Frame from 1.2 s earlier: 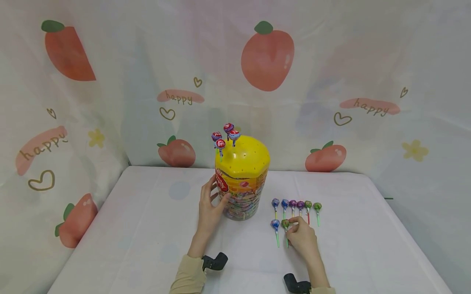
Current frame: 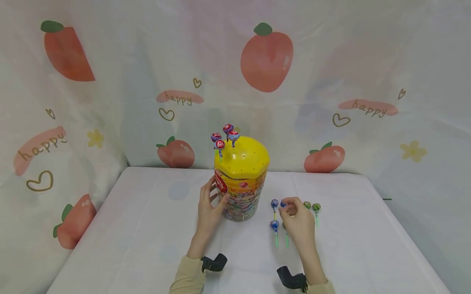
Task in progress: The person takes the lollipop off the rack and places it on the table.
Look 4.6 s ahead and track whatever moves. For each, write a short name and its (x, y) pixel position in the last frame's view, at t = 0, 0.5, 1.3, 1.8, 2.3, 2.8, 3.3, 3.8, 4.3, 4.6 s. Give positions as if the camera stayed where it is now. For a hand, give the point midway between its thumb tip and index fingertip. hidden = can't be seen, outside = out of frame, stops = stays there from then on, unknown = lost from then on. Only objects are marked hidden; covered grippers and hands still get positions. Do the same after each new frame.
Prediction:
blue lollipop with yellow stick: (233, 136) (233, 136) (233, 136) (233, 136) (234, 137) (234, 136) (241, 131) (256, 143) (272, 167) (276, 179)
right hand: (289, 204) (283, 184) (262, 157) (250, 143) (243, 138) (243, 137) (249, 132) (263, 145) (279, 168) (284, 180)

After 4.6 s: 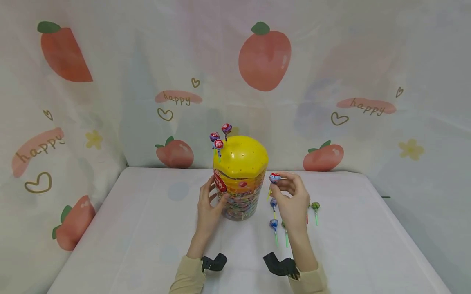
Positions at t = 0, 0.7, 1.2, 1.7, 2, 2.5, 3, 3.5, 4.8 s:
blue lollipop with yellow stick: (274, 178) (282, 197) (288, 204) (292, 212) (295, 218) (295, 223) stops
right hand: (283, 179) (290, 198) (295, 205) (302, 213) (305, 220) (306, 225) (306, 226) (307, 217) (271, 166)

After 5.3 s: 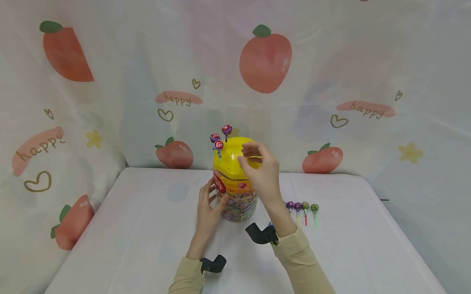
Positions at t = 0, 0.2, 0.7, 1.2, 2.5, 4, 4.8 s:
pink and blue lollipop: (219, 145) (219, 145) (219, 146) (219, 145) (220, 141) (273, 178) (292, 204)
right hand: (249, 152) (241, 149) (228, 146) (226, 145) (228, 141) (280, 178) (300, 202)

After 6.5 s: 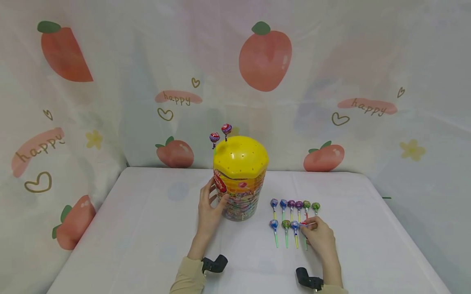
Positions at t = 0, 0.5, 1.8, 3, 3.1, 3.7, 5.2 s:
purple lollipop with yellow stick: (226, 129) (226, 129) (226, 129) (226, 129) (226, 129) (228, 125) (279, 166)
right hand: (311, 225) (313, 224) (278, 158) (236, 129) (235, 129) (236, 125) (286, 165)

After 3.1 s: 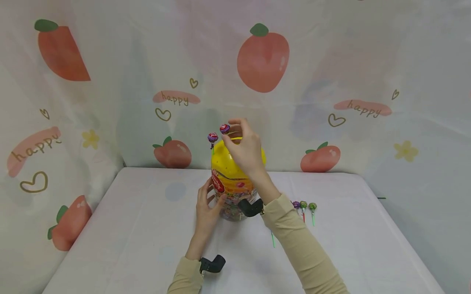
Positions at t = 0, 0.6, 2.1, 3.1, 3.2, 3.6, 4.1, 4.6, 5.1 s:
purple lollipop with yellow stick: (224, 129) (227, 125) (277, 166) (295, 196) (298, 197) (307, 206) (310, 222) (310, 225) (309, 226)
right hand: (234, 129) (234, 125) (284, 165) (302, 195) (305, 196) (314, 205) (317, 220) (318, 224) (317, 225)

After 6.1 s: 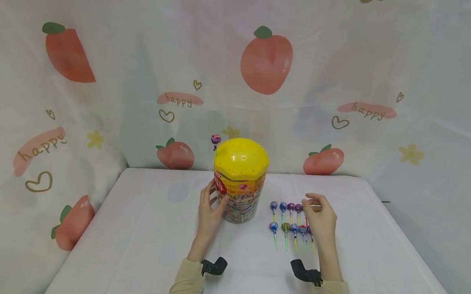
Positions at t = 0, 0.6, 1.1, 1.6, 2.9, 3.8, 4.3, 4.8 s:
purple lollipop with green stick: (216, 140) (216, 140) (216, 140) (216, 140) (220, 134) (261, 150) (281, 171) (290, 195)
right hand: (313, 197) (284, 166) (258, 149) (232, 142) (228, 134) (268, 151) (288, 171) (298, 194)

